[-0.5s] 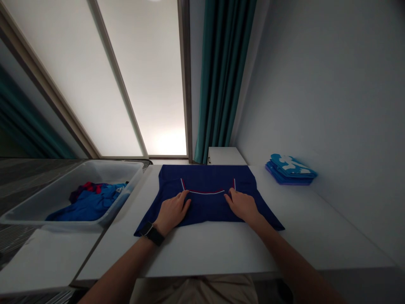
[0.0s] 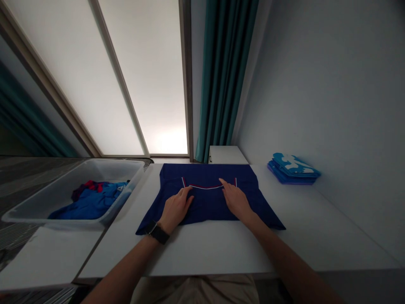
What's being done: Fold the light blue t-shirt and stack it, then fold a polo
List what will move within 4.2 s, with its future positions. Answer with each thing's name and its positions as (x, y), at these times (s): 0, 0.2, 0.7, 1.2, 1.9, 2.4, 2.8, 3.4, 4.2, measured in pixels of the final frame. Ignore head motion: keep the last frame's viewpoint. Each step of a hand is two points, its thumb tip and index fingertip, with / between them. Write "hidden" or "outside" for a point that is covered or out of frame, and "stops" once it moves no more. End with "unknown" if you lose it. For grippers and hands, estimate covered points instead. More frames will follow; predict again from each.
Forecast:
left hand: (191, 197)/(191, 190) (195, 197)/(196, 186) (210, 203)/(210, 192) (211, 207)/(210, 194) (209, 213)/(210, 200) (252, 229)/(257, 222) (260, 225)/(257, 223) (258, 221)/(260, 217) (271, 237)/(277, 224)
right hand: (224, 191)/(219, 181) (224, 192)/(220, 184) (214, 203)/(212, 192) unknown

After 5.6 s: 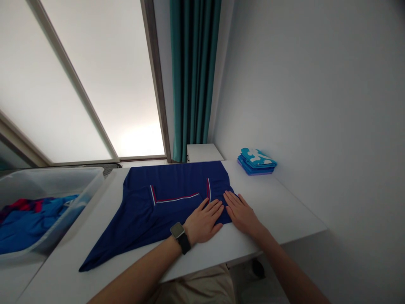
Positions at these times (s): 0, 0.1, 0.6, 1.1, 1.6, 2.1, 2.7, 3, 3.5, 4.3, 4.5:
left hand: (223, 225)/(225, 208) (221, 223)/(224, 207) (179, 217)/(183, 212) (131, 235)/(134, 234) (94, 276)/(103, 252) (89, 255)/(100, 246) (97, 243)/(100, 239) (81, 244)/(91, 241) (99, 242)/(107, 239) (104, 243)/(103, 248) (103, 242)/(103, 248)
right hand: (228, 207)/(222, 195) (228, 206)/(222, 194) (193, 214)/(184, 205) (159, 231)/(147, 226) (132, 237)/(131, 237) (125, 244)/(128, 235) (133, 229)/(131, 228) (135, 227)/(130, 223) (173, 219)/(174, 204) (150, 224)/(148, 217) (146, 225)/(146, 222)

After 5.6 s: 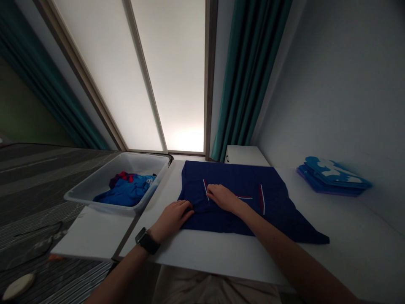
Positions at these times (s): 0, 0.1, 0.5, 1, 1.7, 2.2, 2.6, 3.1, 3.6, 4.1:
navy blue polo shirt: (232, 197) (231, 197) (231, 197) (232, 196) (233, 194) (233, 195) (232, 194) (232, 194) (231, 197) (232, 209)
left hand: (194, 212)/(192, 212) (193, 211)/(192, 212) (199, 221)/(209, 213) (211, 243)/(220, 222) (205, 239)/(217, 221) (212, 196)/(212, 190) (213, 199)/(215, 193) (214, 202)/(217, 193) (214, 211)/(217, 195) (209, 228)/(215, 210)
right hand: (207, 194)/(208, 195) (208, 193)/(207, 193) (208, 193)/(206, 191) (208, 192)/(205, 190) (241, 212)/(234, 197) (257, 197)/(253, 191) (252, 202)/(247, 192) (251, 199)/(247, 190) (249, 204)/(250, 193) (251, 220)/(251, 205)

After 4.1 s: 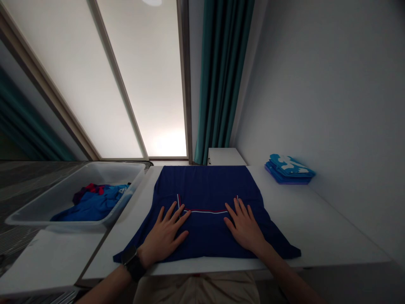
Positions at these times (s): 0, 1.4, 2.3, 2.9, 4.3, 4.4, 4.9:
left hand: (186, 232)/(191, 212) (172, 206)/(174, 193) (173, 172)/(169, 167) (172, 172)/(168, 167) unknown
right hand: (224, 217)/(226, 204) (227, 196)/(228, 185) (208, 175)/(209, 169) stops

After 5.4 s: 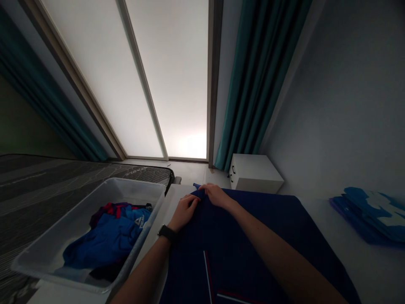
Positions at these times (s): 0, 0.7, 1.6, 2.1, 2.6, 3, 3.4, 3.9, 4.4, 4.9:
left hand: (198, 199)/(201, 202) (192, 195)/(193, 187) (196, 200)/(201, 196) (197, 199)/(202, 200) (198, 200)/(202, 200) (211, 198)/(211, 195) (208, 191)/(208, 191) (217, 168)/(219, 168) (207, 207)/(211, 198) (190, 199)/(194, 195)
right hand: (208, 191)/(199, 191) (208, 200)/(204, 203) (204, 190)/(201, 191) (223, 200)/(221, 200) (217, 192)/(216, 193) (216, 194)/(212, 196) (222, 196)/(216, 194) (222, 177)/(220, 163) (216, 171)/(212, 171) (209, 204)/(205, 201)

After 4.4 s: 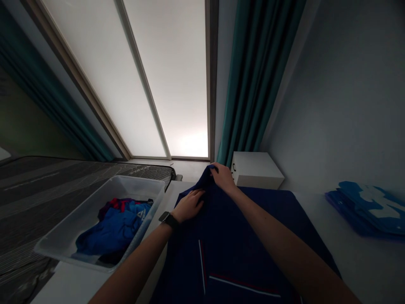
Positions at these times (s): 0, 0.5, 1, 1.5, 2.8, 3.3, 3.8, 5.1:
navy blue polo shirt: (240, 260) (240, 260) (240, 261) (239, 260) (234, 251) (231, 248) stops
left hand: (202, 201)/(207, 193) (188, 194)/(192, 191) (203, 211)/(204, 208) (200, 209)/(203, 211) (260, 202)/(263, 206) (259, 202)/(263, 206) (260, 201)/(263, 206) (263, 205)/(269, 206)
right hand: (211, 168)/(207, 168) (204, 198)/(201, 196) (208, 207)/(204, 207) (215, 210)/(208, 209) (271, 206)/(262, 203) (277, 197)/(272, 190) (282, 184)/(279, 189) (277, 190)/(274, 190)

